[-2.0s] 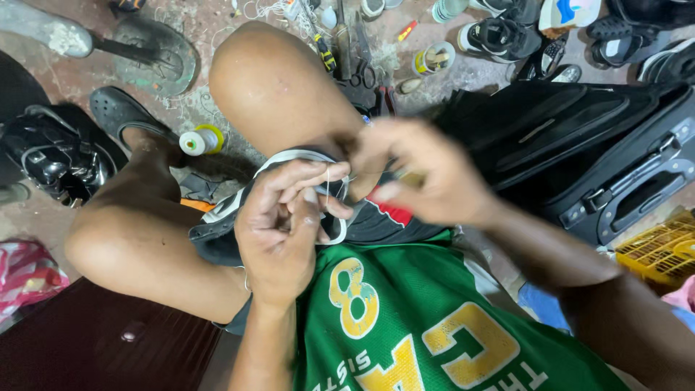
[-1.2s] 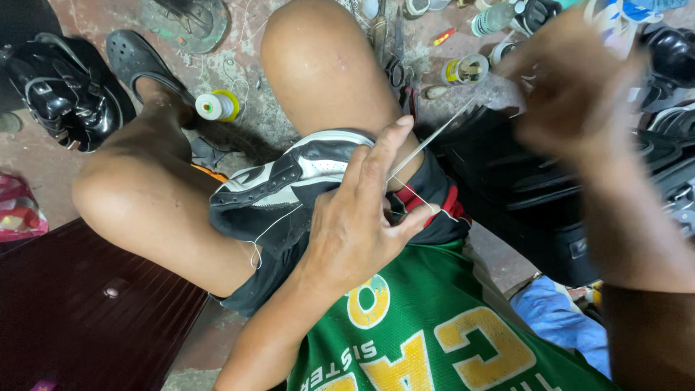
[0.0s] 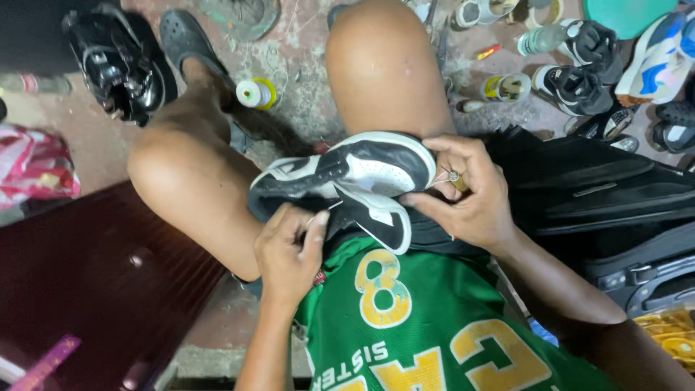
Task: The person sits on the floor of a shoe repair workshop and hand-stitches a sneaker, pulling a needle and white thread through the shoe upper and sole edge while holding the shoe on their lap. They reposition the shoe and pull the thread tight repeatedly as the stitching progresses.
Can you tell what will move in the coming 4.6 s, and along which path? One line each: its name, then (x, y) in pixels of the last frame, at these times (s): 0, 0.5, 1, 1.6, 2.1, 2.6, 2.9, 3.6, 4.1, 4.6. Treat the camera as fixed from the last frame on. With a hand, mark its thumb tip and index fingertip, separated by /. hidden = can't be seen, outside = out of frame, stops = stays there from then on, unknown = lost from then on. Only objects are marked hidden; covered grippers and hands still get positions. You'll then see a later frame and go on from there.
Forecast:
black and white sneaker: (342, 185) (341, 185) (344, 184) (344, 187) (337, 189) (327, 171) (324, 176) (342, 208) (332, 214) (331, 212)
wooden-handled stitching awl: (457, 180) (456, 177) (453, 183) (454, 186) (445, 174) (435, 160) (418, 168) (457, 179) (432, 199) (413, 215)
white stitching thread: (331, 206) (269, 232) (244, 250) (245, 251) (266, 234) (236, 234) (229, 240) (252, 254) (414, 124) (399, 127)
left hand: (318, 218)/(307, 229) (173, 275)/(169, 286) (332, 202)/(325, 213) (324, 202)/(327, 191) (327, 203)/(335, 198) (323, 195)/(328, 195) (322, 196)/(313, 205) (285, 204)/(305, 201) (270, 221)/(291, 219) (267, 228)/(294, 222)
right hand: (409, 203)/(434, 145) (409, 191)/(433, 143) (404, 201)/(430, 142) (422, 215)/(440, 153) (466, 194)/(480, 201) (395, 152)/(413, 163) (387, 151)/(408, 166) (461, 144)/(444, 165) (487, 152)/(458, 131) (438, 226)/(410, 206)

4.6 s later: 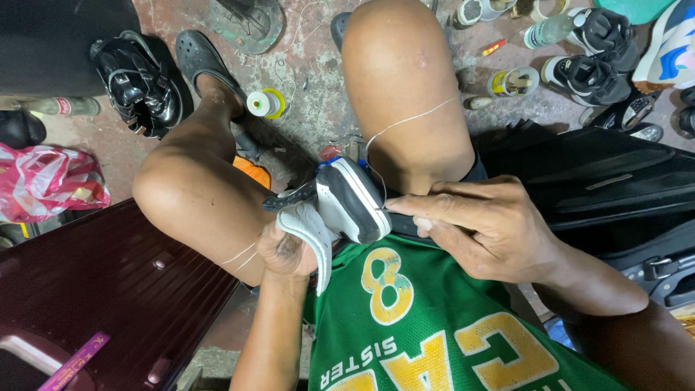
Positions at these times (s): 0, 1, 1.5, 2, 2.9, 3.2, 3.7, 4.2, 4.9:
black and white sneaker: (335, 210) (340, 189) (339, 196) (341, 188) stops
wooden-handled stitching awl: (404, 206) (435, 173) (431, 169) (466, 176) (448, 174) (461, 178) (451, 177) (427, 179) hidden
white stitching thread: (396, 125) (270, 238) (269, 242) (299, 250) (317, 228) (249, 253) (310, 229) (412, 124) (408, 128)
left hand: (275, 227)/(299, 221) (344, 217)/(356, 178) (355, 221)/(367, 186) (223, 271)/(232, 274) (271, 250)/(284, 247) (333, 203)/(327, 196) (264, 240)/(276, 231) (352, 200)/(354, 198) (356, 216)/(365, 207)
right hand: (429, 216)/(400, 197) (457, 202)/(433, 177) (433, 193)/(434, 182) (442, 184)/(440, 180) (450, 184)/(439, 174) (446, 185)/(447, 177) (455, 181)/(449, 176) (429, 187)/(430, 183) (423, 195)/(433, 185)

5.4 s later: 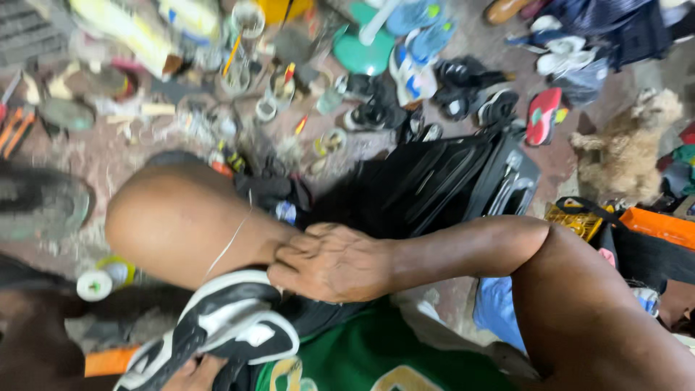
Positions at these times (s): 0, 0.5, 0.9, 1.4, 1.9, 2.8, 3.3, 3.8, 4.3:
black and white sneaker: (215, 331) (216, 323) (212, 336) (194, 338) (199, 312) (205, 316) (195, 343) stops
wooden-handled stitching awl: hidden hidden hidden (323, 246) (333, 246) (349, 245) (302, 273) hidden hidden
white stitching thread: (226, 248) (295, 262) (300, 262) (235, 243) (219, 246) (230, 244) (269, 297) (251, 233) (268, 296)
left hand: (231, 337)/(233, 319) (231, 320)/(235, 299) (231, 381)/(211, 376) (288, 300)/(278, 285) (249, 323)/(244, 292) (253, 321)/(241, 287) (261, 303)/(249, 284) (254, 313)/(245, 294) (255, 306)/(246, 284)
right hand: (291, 289)/(286, 273) (302, 271)/(327, 234) (323, 267)/(356, 230) (298, 274)/(295, 257) (339, 136)/(333, 123) (340, 266)/(336, 273) (303, 291)/(285, 262) (281, 199)/(283, 194) (328, 227)/(317, 220)

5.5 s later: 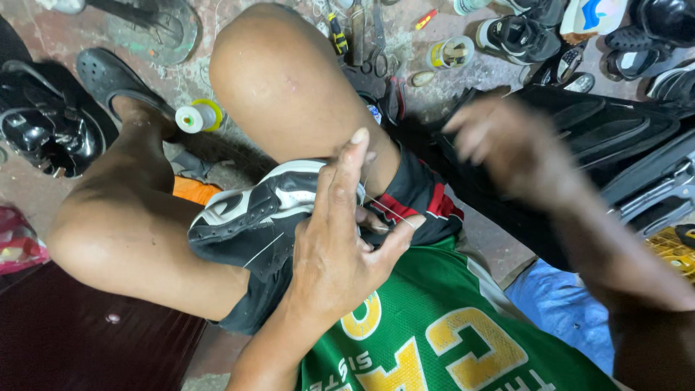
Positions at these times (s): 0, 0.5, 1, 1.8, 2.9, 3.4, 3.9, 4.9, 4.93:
black and white sneaker: (271, 215) (281, 214) (266, 220) (261, 219) (275, 212) (251, 205) (291, 213) (259, 231) (259, 231)
wooden-handled stitching awl: hidden (455, 169) (396, 185) (393, 185) (389, 203) (420, 170) (451, 136) (344, 235) (343, 235)
white stitching thread: (389, 211) (408, 179) (229, 256) (269, 235) (199, 286) (184, 288) (216, 288) (350, 169) (349, 169)
left hand: (418, 223)/(354, 126) (259, 267)/(257, 251) (184, 291)/(194, 317) (274, 241)/(259, 253) (288, 227)/(288, 234) (280, 225)/(279, 219) (324, 234)/(320, 204) (281, 250)/(283, 215) (281, 249)/(283, 215)
right hand: (490, 135)/(471, 120) (443, 192)/(428, 142) (351, 206)/(362, 157) (352, 201)/(363, 154) (358, 204)/(373, 206) (343, 157)/(358, 171) (455, 112)/(423, 126) (365, 243)/(335, 227) (364, 245)/(334, 228)

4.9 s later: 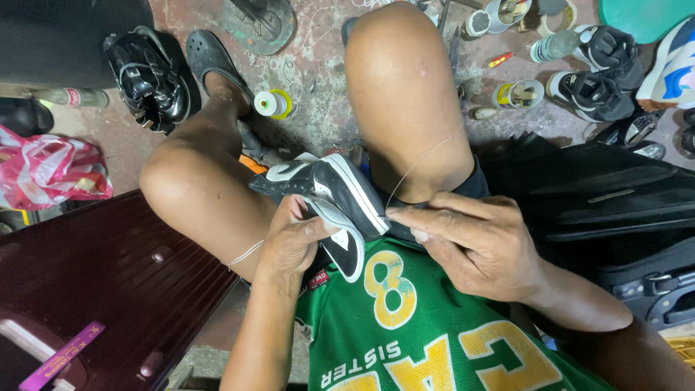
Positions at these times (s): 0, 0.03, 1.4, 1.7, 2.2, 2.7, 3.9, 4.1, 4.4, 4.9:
black and white sneaker: (324, 201) (323, 201) (318, 175) (314, 171) (321, 177) (324, 180) (319, 179) (321, 180) (320, 179) (328, 181)
wooden-handled stitching awl: (404, 216) (403, 216) (413, 175) (451, 176) (454, 169) (489, 176) (410, 178) (414, 179) (420, 180) (430, 183)
white stitching thread: (413, 168) (412, 168) (260, 239) (321, 205) (284, 223) (275, 232) (344, 214) (357, 205) (381, 191) (436, 157)
left hand: (335, 224)/(341, 196) (335, 224)/(341, 196) (366, 214)/(363, 165) (300, 221)/(300, 215) (257, 265)/(221, 247) (211, 265)/(217, 256) (348, 198)/(347, 199) (345, 196)/(350, 193) (349, 199)/(357, 197) (334, 206)/(338, 202)
right hand: (419, 229)/(399, 206) (418, 230)/(398, 206) (417, 182)/(425, 175) (431, 176)/(429, 169) (454, 174)/(444, 171) (465, 180)/(457, 168) (414, 180)/(421, 172) (420, 186)/(426, 178) (419, 187)/(423, 181) (426, 192)/(444, 179)

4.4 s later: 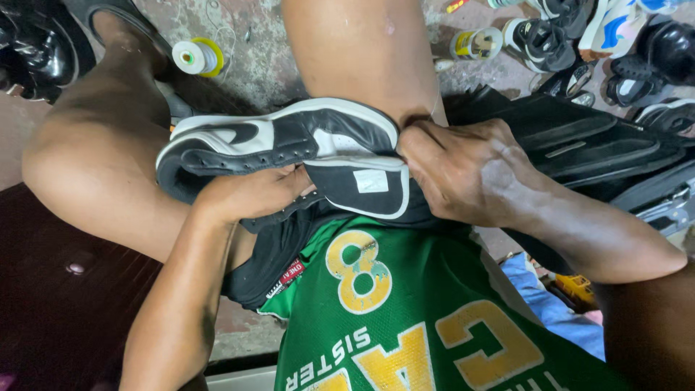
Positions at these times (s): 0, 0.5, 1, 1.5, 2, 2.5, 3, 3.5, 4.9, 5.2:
black and white sneaker: (285, 155) (294, 155) (287, 158) (303, 153) (302, 157) (286, 158) (293, 158) (292, 157) (283, 161) (284, 161)
wooden-handled stitching awl: (411, 150) (422, 152) (495, 137) (469, 167) (529, 159) (542, 149) (536, 163) hidden (428, 162) (429, 152)
white stitching thread: (356, 162) (428, 120) (431, 149) (424, 164) (466, 171) (441, 169) (442, 180) (435, 168) (259, 195) (193, 226)
left hand: (317, 173)/(324, 168) (298, 182)/(302, 176) (279, 200)/(263, 197) (433, 167)/(433, 152) (436, 182)/(449, 112) (393, 198)/(424, 119) (426, 212)/(446, 129) (449, 223)/(436, 114) (210, 221)/(199, 265) (63, 279)/(65, 308)
right hand: (409, 158)/(415, 151) (417, 163)/(438, 147) (459, 154)/(522, 139) (437, 196)/(470, 161) (491, 183)/(495, 183) (475, 172)/(485, 167) (473, 182)/(486, 176) (458, 140)/(464, 133) (373, 182)/(397, 127) (376, 174)/(400, 121)

